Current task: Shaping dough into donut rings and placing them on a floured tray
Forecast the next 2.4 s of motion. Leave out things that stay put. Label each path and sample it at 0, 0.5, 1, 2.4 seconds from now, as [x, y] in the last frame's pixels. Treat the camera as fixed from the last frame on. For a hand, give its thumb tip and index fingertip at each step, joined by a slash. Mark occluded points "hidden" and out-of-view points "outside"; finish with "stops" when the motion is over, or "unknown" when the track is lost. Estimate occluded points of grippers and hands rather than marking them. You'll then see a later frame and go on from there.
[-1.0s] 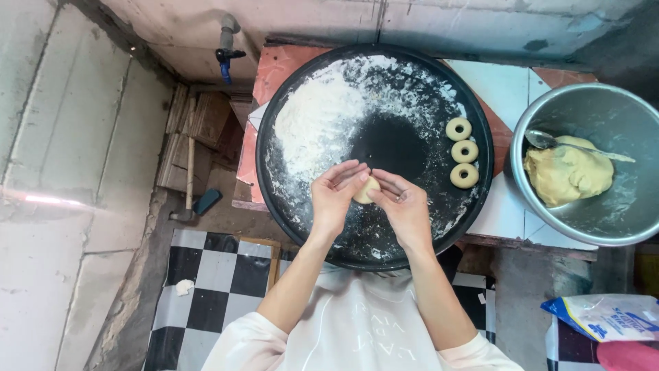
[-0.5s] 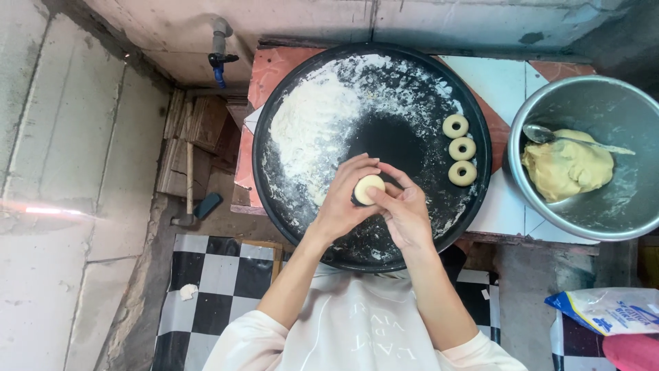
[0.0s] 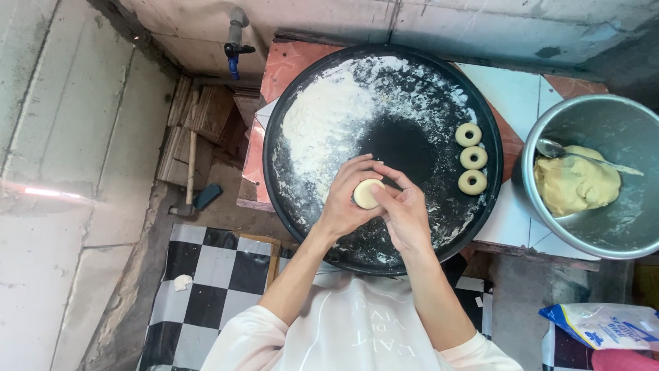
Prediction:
small round dough piece: [369, 194] [366, 196] [394, 190] [294, 230]
left hand: [395, 204]/[383, 177] [394, 203]/[384, 181] [379, 197]/[378, 185] [266, 208]/[290, 186]
right hand: [375, 186]/[378, 168] [383, 194]/[381, 175] [401, 200]/[412, 169] [292, 129]/[295, 124]

